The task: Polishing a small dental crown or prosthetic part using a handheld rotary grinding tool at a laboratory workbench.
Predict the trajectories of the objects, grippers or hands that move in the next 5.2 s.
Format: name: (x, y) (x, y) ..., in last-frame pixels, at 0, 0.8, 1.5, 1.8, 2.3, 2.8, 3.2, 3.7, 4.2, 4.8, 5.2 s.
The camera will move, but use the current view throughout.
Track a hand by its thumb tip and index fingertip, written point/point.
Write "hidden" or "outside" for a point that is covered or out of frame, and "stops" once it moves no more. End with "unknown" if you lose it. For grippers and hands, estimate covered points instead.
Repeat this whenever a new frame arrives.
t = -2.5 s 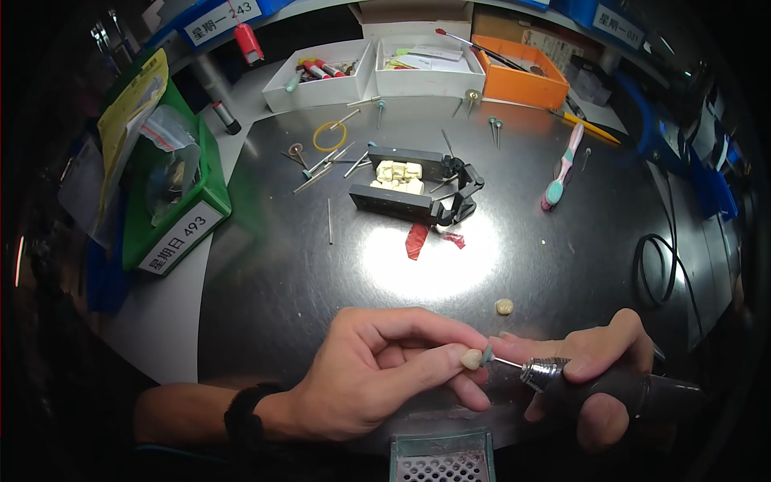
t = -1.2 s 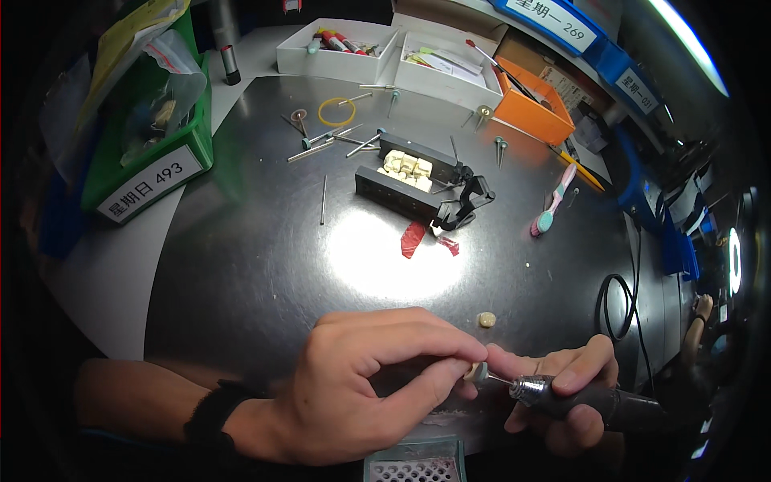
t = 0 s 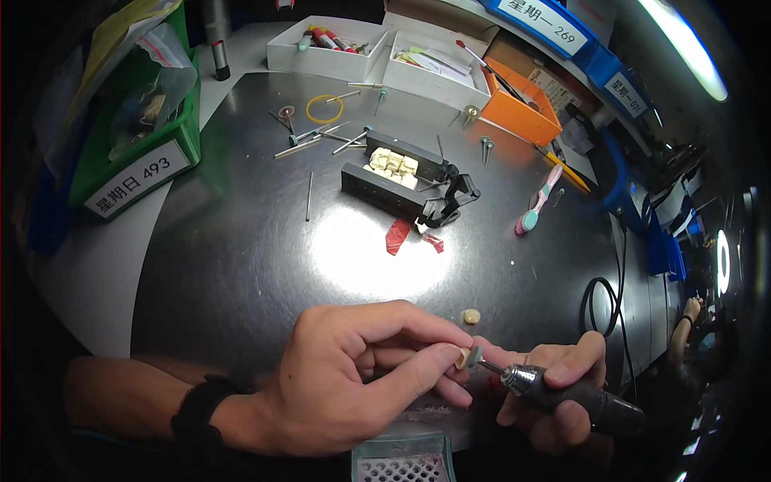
ivory dental crown: (463, 358) (461, 360) (464, 359) (461, 362) (454, 358) (458, 361) (451, 375) (449, 376) (445, 376) stops
handheld rotary grinder: (566, 395) (566, 394) (569, 396) (565, 396) (560, 398) (576, 390) (568, 405) (559, 412) stops
left hand: (443, 358)/(463, 345) (444, 359)/(459, 347) (449, 353)/(466, 343) (446, 354)/(459, 353) (440, 354)/(455, 354) (450, 358)/(465, 357) (435, 365)/(463, 366) (431, 363)/(461, 362) (430, 364)/(457, 364) (427, 365)/(455, 366) (427, 370)/(459, 367)
right hand: (565, 405)/(560, 366) (574, 410)/(563, 366) (570, 418)/(568, 361) (564, 415)/(564, 361) (556, 422)/(548, 375) (585, 401)/(567, 365) (558, 419)/(543, 394) (538, 434)/(533, 402) (531, 439)/(527, 407) (535, 435)/(530, 408) (533, 443)/(526, 418)

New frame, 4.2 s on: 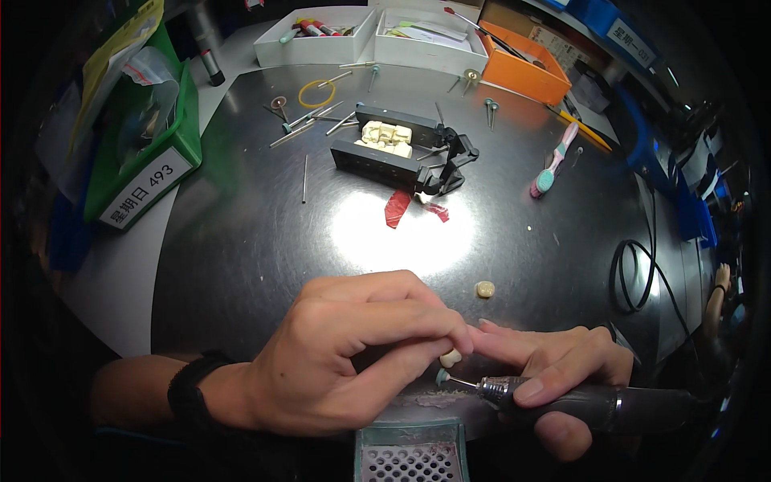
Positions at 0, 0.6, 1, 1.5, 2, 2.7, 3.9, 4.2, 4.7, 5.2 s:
ivory dental crown: (449, 357) (450, 359) (451, 363) (446, 364) (445, 365) (445, 336) (462, 334) stops
handheld rotary grinder: (573, 402) (578, 402) (580, 404) (583, 402) (576, 407) (584, 398) (575, 385) (581, 384) stops
left hand: (433, 343)/(462, 343) (430, 344)/(460, 345) (431, 350)/(464, 346) (424, 353)/(461, 350) (420, 350)/(454, 350) (432, 338)/(461, 333) (438, 327)/(471, 319) (442, 330)/(475, 324) (440, 328)/(476, 321) (443, 331)/(480, 326)
right hand: (540, 433)/(538, 394) (544, 429)/(540, 396) (544, 437)/(536, 407) (546, 436)/(543, 398) (521, 438)/(521, 407) (578, 447)/(571, 385) (573, 405)/(575, 343) (580, 405)/(574, 344) (589, 402)/(586, 344) (583, 408)/(573, 349)

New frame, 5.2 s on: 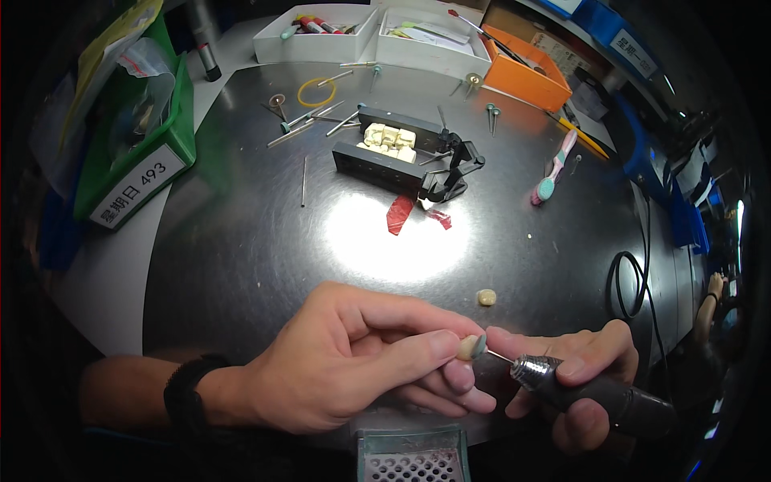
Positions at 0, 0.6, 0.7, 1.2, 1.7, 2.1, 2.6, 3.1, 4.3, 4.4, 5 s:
handheld rotary grinder: (583, 393) (593, 379) (592, 388) (590, 393) (594, 391) (601, 376) (597, 390) (600, 373) (592, 376) (594, 372) (600, 369)
right hand: (583, 414)/(573, 357) (599, 398)/(584, 345) (592, 412)/(577, 356) (578, 409)/(566, 358) (577, 410)/(571, 358) (597, 396)/(589, 339) (593, 413)/(588, 348) (614, 373)/(585, 336) (597, 379)/(574, 339) (595, 376)/(572, 337) (611, 368)/(583, 335)

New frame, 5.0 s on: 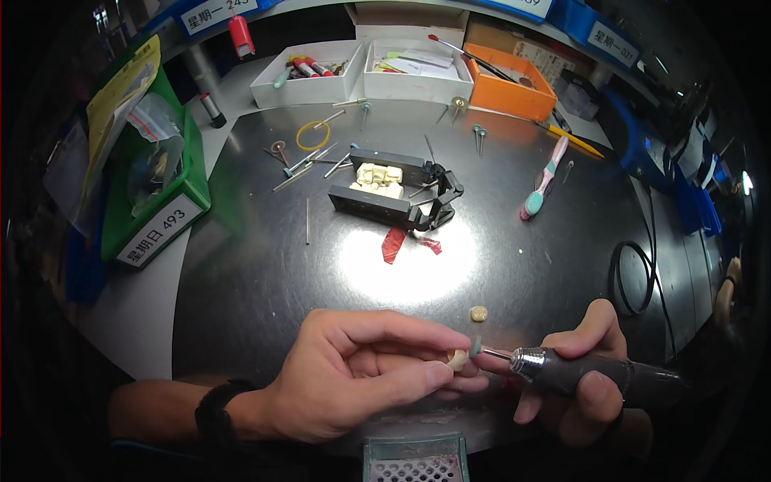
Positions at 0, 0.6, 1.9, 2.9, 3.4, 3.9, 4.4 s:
handheld rotary grinder: (585, 376) (577, 392) (576, 404) (572, 404) (580, 403) (568, 419) (569, 414)
left hand: (433, 374)/(459, 343) (431, 360)/(465, 338) (434, 366)/(460, 358) (436, 373)/(461, 356) (435, 376)/(461, 352) (442, 377)/(473, 352) (437, 374)/(467, 348)
right hand: (593, 376)/(571, 343) (579, 405)/(572, 348) (567, 414)/(567, 362) (564, 417)/(567, 362) (570, 425)/(583, 360) (553, 445)/(575, 371) (562, 439)/(570, 369)

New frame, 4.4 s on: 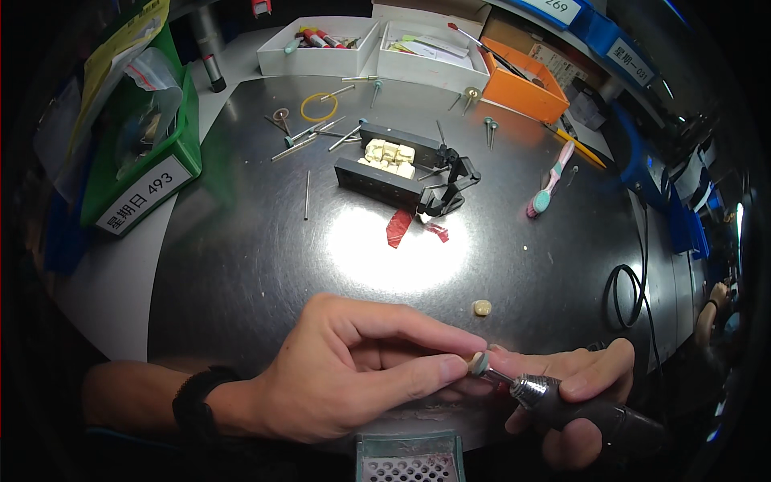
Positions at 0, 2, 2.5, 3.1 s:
ivory dental crown: (473, 363) (461, 359) (457, 344) (431, 341)
handheld rotary grinder: (578, 415) (594, 395) (607, 347) (515, 220)
left hand: (444, 370)/(475, 343) (435, 351)/(477, 343) (432, 353)/(463, 327) (417, 362)/(440, 330)
right hand: (572, 439)/(579, 369) (596, 410)/(592, 350) (625, 356)/(590, 295) (446, 198)/(473, 140)

